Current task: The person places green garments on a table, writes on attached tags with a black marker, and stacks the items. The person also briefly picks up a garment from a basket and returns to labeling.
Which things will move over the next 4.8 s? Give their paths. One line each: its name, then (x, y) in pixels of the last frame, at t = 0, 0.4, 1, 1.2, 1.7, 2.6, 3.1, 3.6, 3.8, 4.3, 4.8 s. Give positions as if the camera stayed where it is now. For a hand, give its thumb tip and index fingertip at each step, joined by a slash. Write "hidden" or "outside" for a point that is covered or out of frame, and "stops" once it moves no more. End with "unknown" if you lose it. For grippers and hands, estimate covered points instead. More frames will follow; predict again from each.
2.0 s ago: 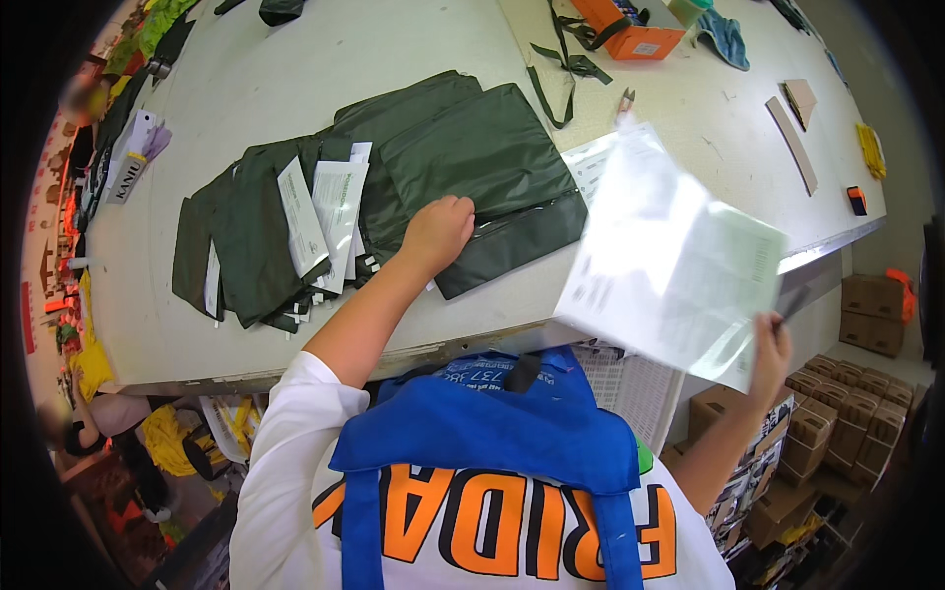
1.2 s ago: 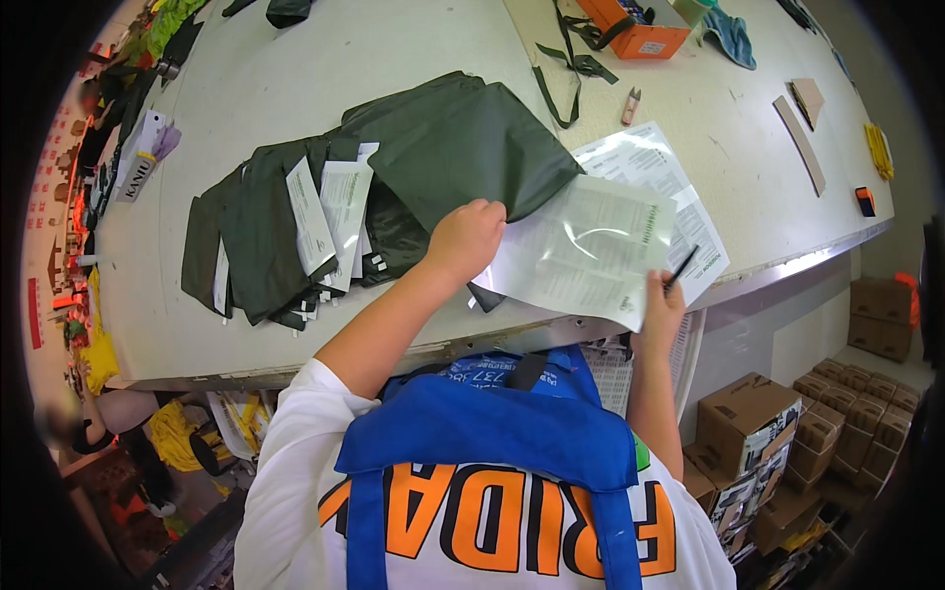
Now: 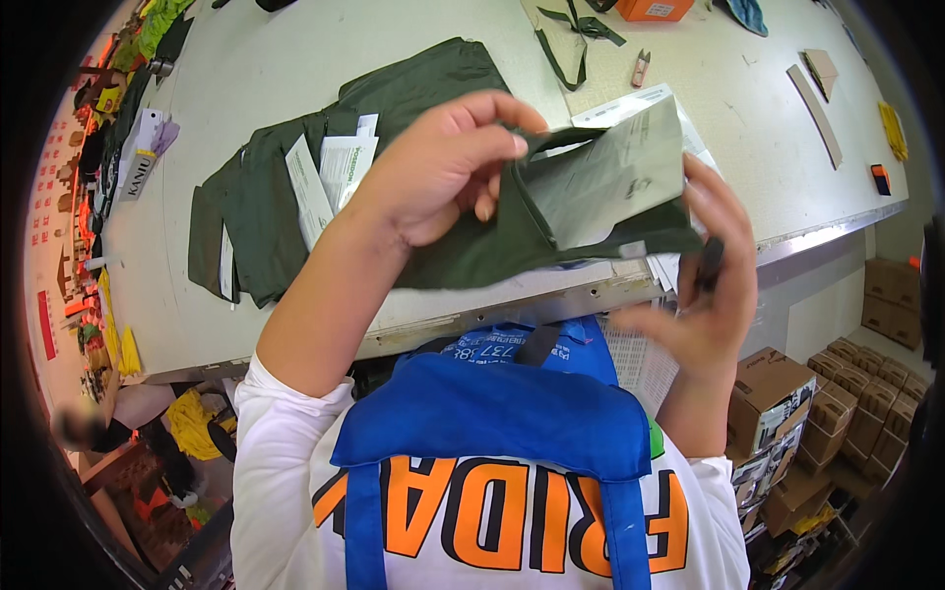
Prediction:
black marker pen: (710, 265) (720, 181) (751, 158) (811, 120) (771, 206) (741, 253) (754, 270) (768, 252) (767, 254) (751, 228) (709, 173)
dark green garment bag: (509, 229) (508, 291) (512, 273) (528, 128) (406, 173) (239, 209) stops
dark green garment bag: hidden (443, 109) (443, 109) (443, 109) (443, 109) (443, 109) (443, 109) (479, 150) (481, 155) (439, 144) (438, 144)
glossy printed sheet: (605, 174) (561, 180) (507, 189) (492, 192) (414, 172) (277, 166) (284, 180) stops
glossy printed sheet: hidden hidden hidden hidden hidden (664, 180) (680, 208) (688, 206) (687, 208) (589, 234) (585, 181)
left hand: (528, 142)/(542, 129) (556, 207)/(581, 214) (562, 197)/(585, 192) (449, 79)/(496, 81) (317, 165)/(345, 150) (256, 210)/(263, 197) (426, 185)/(425, 167) (445, 196)/(456, 183) (452, 205)/(451, 190) (459, 191)/(450, 191) (476, 190)/(467, 189)
right hand: (616, 319)/(688, 193) (625, 213)/(648, 206) (621, 211)/(639, 171) (737, 114)/(733, 72) (523, 188)/(496, 190) (709, 245)/(732, 264) (744, 271)/(748, 273) (747, 251)/(748, 256) (755, 261)/(753, 270) (733, 245)/(732, 248) (680, 185)/(679, 192)

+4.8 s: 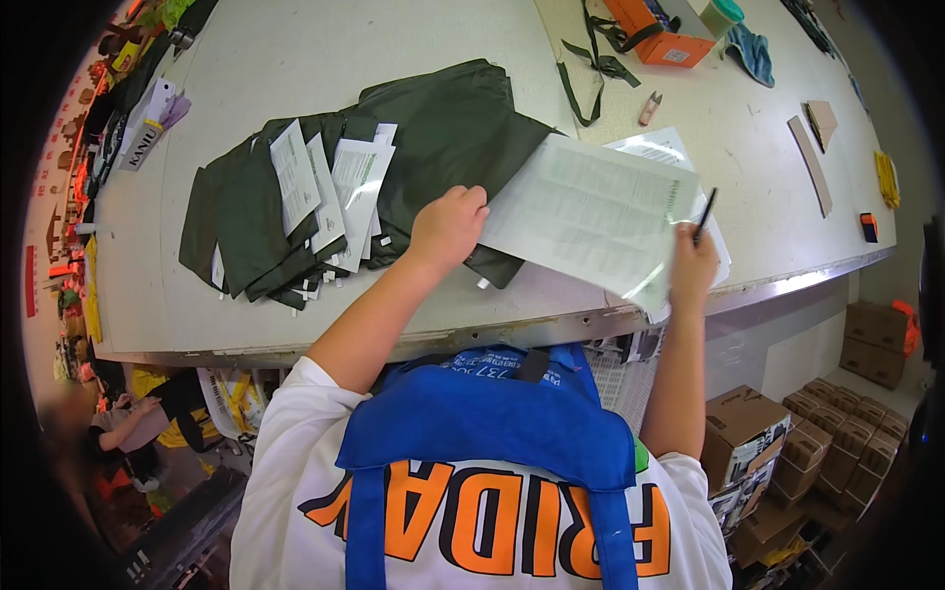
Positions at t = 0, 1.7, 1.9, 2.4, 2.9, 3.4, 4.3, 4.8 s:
black marker pen: (704, 215) (746, 298) (761, 305) (715, 270) (676, 261) (590, 230) (718, 306) (805, 338)
dark green garment bag: (458, 162) (285, 187) (285, 187) (285, 187) (285, 187) (285, 187) hidden hidden
dark green garment bag: hidden (497, 181) (495, 182) (480, 163) (470, 165) (468, 174) (259, 203) (259, 203)
glossy printed sheet: (588, 214) (348, 182) stops
glossy printed sheet: hidden (678, 241) (692, 256) (582, 285) (574, 253) (556, 236) (296, 207) (296, 207)
glossy printed sheet: hidden hidden hidden hidden hidden hidden (662, 227) (710, 278)
left hand: (485, 211)/(477, 209) (474, 235)/(471, 214) (473, 232)/(470, 215) (469, 210)/(461, 213) (479, 220)/(473, 223) (501, 236)/(496, 236) (507, 274)/(512, 233) (478, 226)/(478, 215)
right hand: (676, 225)/(674, 231) (731, 298)/(730, 302) (744, 303)/(743, 305) (694, 285)/(695, 288) (655, 267)/(651, 269) (563, 237)/(563, 225) (701, 300)/(706, 310) (781, 339)/(779, 335)

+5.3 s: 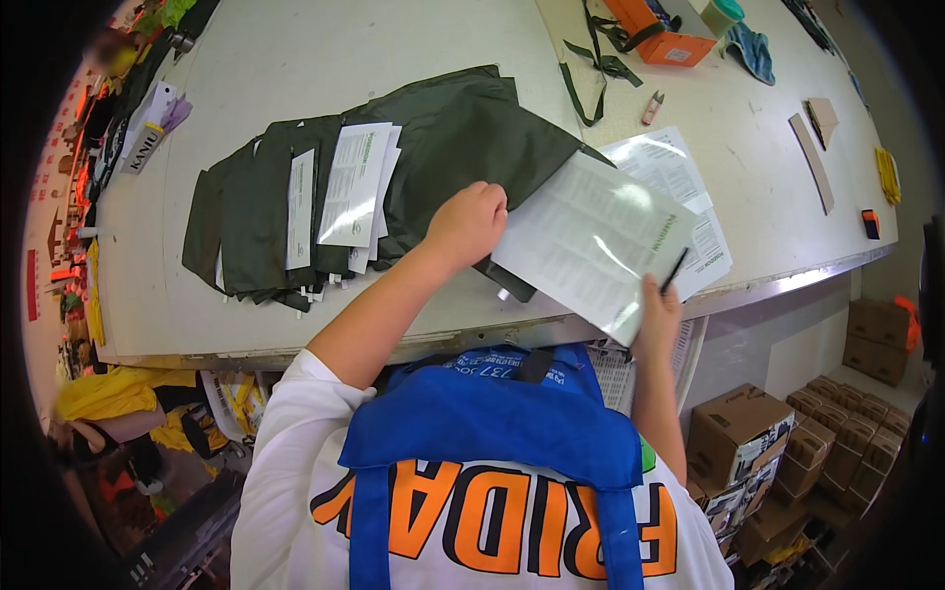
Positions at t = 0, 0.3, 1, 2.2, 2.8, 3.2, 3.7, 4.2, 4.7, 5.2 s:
black marker pen: (672, 273) (587, 229) (712, 286) (716, 294) (791, 394) (719, 321) (705, 271) (672, 260) (629, 243) (652, 236)
dark green garment bag: (487, 162) (474, 188) (260, 190) (260, 190) (260, 190) (260, 190) (260, 190) (260, 190) (260, 190) hidden
dark green garment bag: hidden hidden (467, 162) (508, 192) (508, 187) (514, 166) (485, 144) (465, 135) (487, 152) (255, 191)
glossy printed sheet: (591, 243) (563, 235) (306, 178) (306, 178) (306, 178) (306, 178) (306, 178) (306, 178) (306, 178) hidden
glossy printed sheet: hidden hidden (661, 215) (664, 218) (738, 305) (610, 299) (606, 234) (580, 213) (593, 241) (314, 179)
left hand: (502, 213)/(498, 210) (529, 244)/(528, 240) (472, 253)/(466, 206) (488, 242)/(492, 219) (501, 238)/(518, 228) (505, 212)/(517, 201) (487, 207)/(502, 194) (468, 187)/(468, 176) (545, 240)/(551, 230) (361, 224)/(354, 186)
right hand: (650, 275)/(645, 269) (561, 237)/(557, 234) (688, 284)/(713, 297) (697, 289)/(698, 294) (773, 382)/(771, 379) (692, 334)/(690, 333) (682, 279)/(681, 277) (655, 265)/(652, 261) (604, 252)/(604, 242) (626, 245)/(643, 239)

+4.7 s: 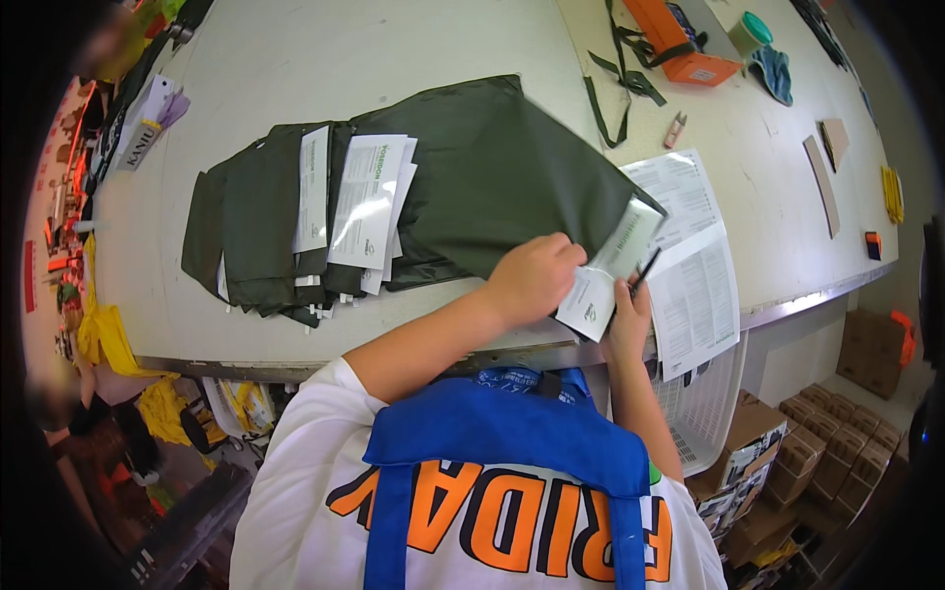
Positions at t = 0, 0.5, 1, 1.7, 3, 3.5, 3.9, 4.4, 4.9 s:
black marker pen: (645, 271) (666, 263) (719, 354) (748, 341) (654, 286) (737, 350) (727, 258) (703, 251) (703, 244)
dark green garment bag: (517, 184) (261, 207) (247, 219) (247, 219) (247, 219) (247, 219) hidden hidden hidden
dark green garment bag: hidden (467, 180) (513, 202) (519, 203) (512, 193) (560, 188) (219, 127) (242, 219) (242, 219)
dark green garment bag: hidden hidden hidden hidden hidden hidden (519, 226) (519, 226) (496, 214)
glossy printed sheet: (610, 268) (323, 190) (288, 202) (288, 202) (288, 202) (288, 202) hidden hidden hidden
glossy printed sheet: hidden hidden (678, 260) (690, 274) (577, 267) (603, 277) (248, 280) (295, 211) (295, 211)
glossy printed sheet: hidden hidden hidden hidden (698, 303) (710, 330) (678, 264) (622, 223) (609, 218)
left hand: (567, 272)/(574, 262) (377, 246)/(369, 207) (510, 269)/(513, 237) (497, 245)/(494, 239) (508, 250)/(505, 247) (492, 185)/(488, 180) (83, 216)/(83, 202) (441, 263)/(443, 241) (503, 274)/(519, 256)
right hand: (620, 279)/(620, 269) (641, 271)/(656, 264) (707, 341)/(703, 350) (735, 341)/(737, 344) (642, 285)/(655, 277) (721, 331)/(736, 348) (691, 265)/(740, 258) (673, 262)/(714, 262) (685, 257)/(691, 259)

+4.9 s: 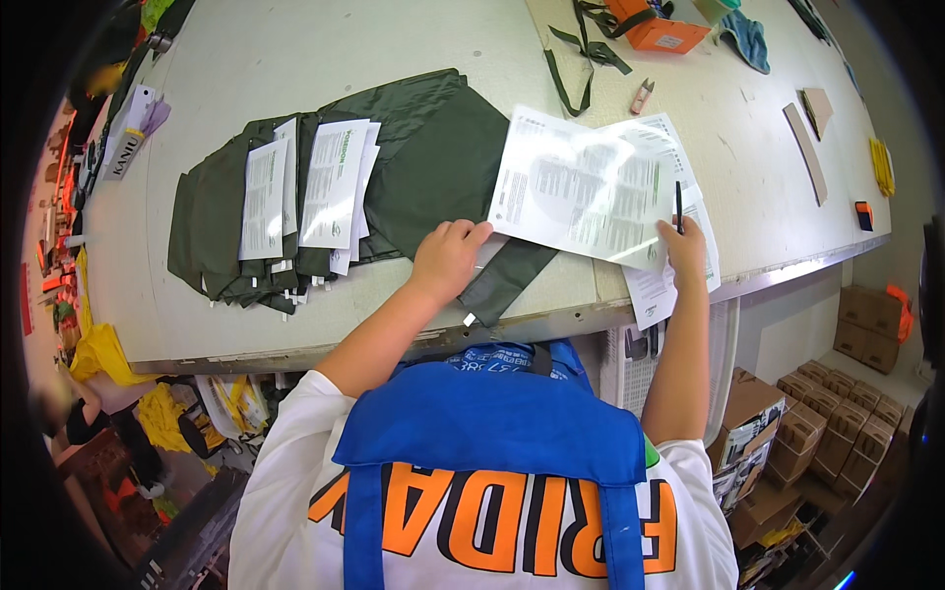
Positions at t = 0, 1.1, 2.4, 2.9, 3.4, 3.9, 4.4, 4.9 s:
black marker pen: (679, 209) (505, 209) (716, 315) (710, 276) (758, 314) (780, 336) (790, 380) (716, 302)
dark green garment bag: (450, 184) (342, 129) (222, 180) stops
glossy printed sheet: (579, 189) (418, 186) (260, 194) stops
glossy printed sheet: hidden hidden (655, 230) (647, 212) (682, 258) (702, 290) (736, 309) (597, 284)
left hand: (470, 249)/(484, 230) (325, 228)/(337, 184) (425, 167)/(423, 159) (453, 200)/(460, 187) (465, 216)/(476, 190) (602, 248)/(616, 213) (599, 223)/(604, 179) (451, 227)/(445, 208)
right hand: (661, 224)/(668, 226) (483, 230)/(479, 204) (703, 305)/(699, 311) (697, 281)/(697, 287) (743, 314)/(744, 316) (762, 337)/(761, 334) (775, 374)/(773, 369) (693, 313)/(689, 309)

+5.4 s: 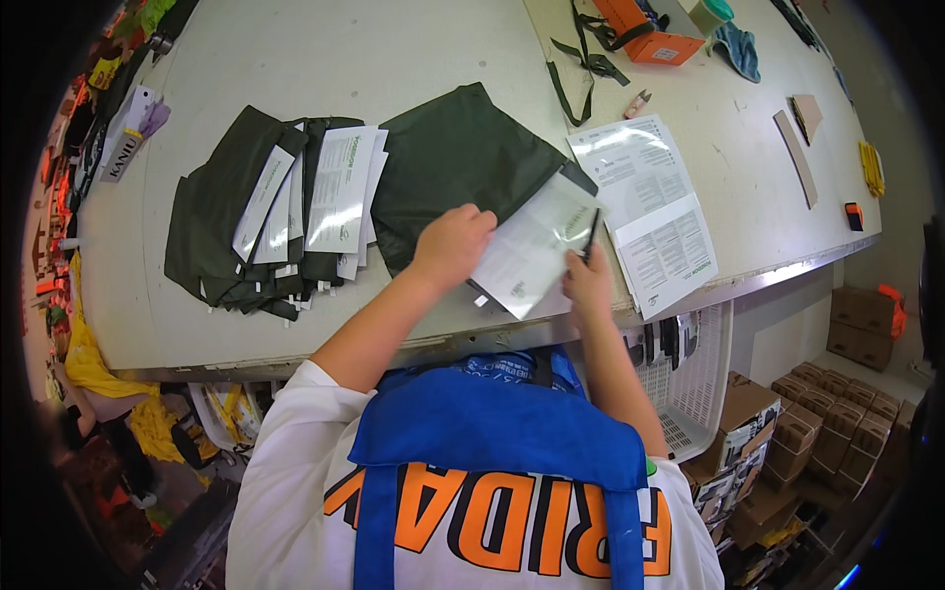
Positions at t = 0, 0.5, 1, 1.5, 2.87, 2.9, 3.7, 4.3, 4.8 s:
black marker pen: (591, 236) (696, 206) (734, 203) hidden hidden hidden (497, 116) (517, 117) (412, 170)
dark green garment bag: (465, 170) (460, 179) (461, 181) (462, 169) (281, 184) (279, 189) (385, 133) (395, 111) (395, 111)
glossy printed sheet: (534, 245) (503, 276) (499, 278) (462, 294) (348, 233) (347, 235) (426, 238) (449, 218) (449, 218)
banded stack of printed sheets: (647, 217) (642, 210) (672, 213) (729, 202) stops
pile of green bags with inserts: (269, 217) (269, 217) (269, 217) (269, 217) (277, 213) (274, 217) (351, 162) (354, 153) (354, 153)
left hand: (489, 237)/(486, 232) (446, 266)/(449, 260) (439, 272)/(443, 262) (297, 185)/(295, 170) (263, 264)/(246, 275) (261, 263)/(243, 274) (326, 188)/(281, 172) (413, 242)/(398, 196) (395, 246)/(383, 211)
right hand: (568, 250)/(568, 249) (672, 219)/(702, 215) (711, 223)/(721, 220) (604, 181)/(614, 175) (628, 126)/(627, 116) (576, 114)/(569, 103) (490, 133)/(499, 116) (518, 100)/(504, 112) (399, 194)/(390, 172)

